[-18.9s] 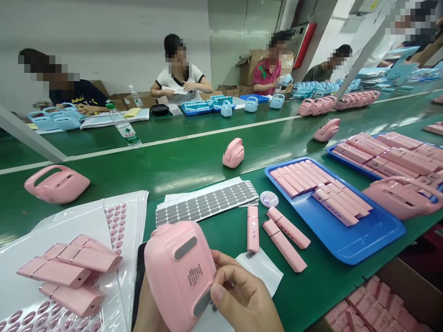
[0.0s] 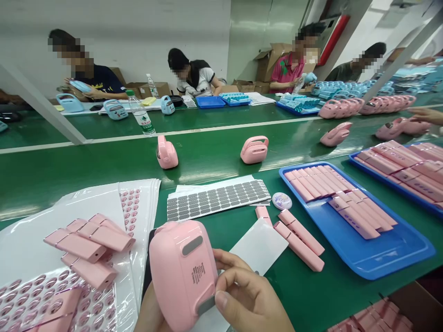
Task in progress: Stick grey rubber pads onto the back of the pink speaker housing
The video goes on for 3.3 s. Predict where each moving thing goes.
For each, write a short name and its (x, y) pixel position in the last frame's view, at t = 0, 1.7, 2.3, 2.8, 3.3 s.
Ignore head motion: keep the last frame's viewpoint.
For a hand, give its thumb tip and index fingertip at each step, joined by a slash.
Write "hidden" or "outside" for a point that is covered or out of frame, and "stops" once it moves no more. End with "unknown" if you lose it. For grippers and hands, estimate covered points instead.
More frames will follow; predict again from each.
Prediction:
pink speaker housing: (183, 273) (190, 272) (195, 265) (196, 257) (201, 258)
grey rubber pad: (206, 304) (204, 296) (211, 285) (217, 269) (220, 270)
right hand: (217, 289)/(215, 299) (205, 291)/(209, 239) (212, 285)/(216, 231) (218, 272)/(211, 243) (226, 266)/(217, 244)

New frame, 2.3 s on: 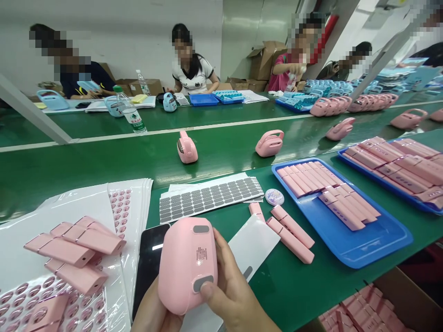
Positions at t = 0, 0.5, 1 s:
pink speaker housing: (188, 264) (188, 256) (193, 257)
grey rubber pad: (203, 283) (209, 267) (214, 267)
left hand: (190, 262)/(189, 245) (182, 258)/(184, 245) (189, 259)/(187, 245)
right hand: (203, 284)/(209, 229) (209, 270)/(204, 242) (218, 263)/(209, 242)

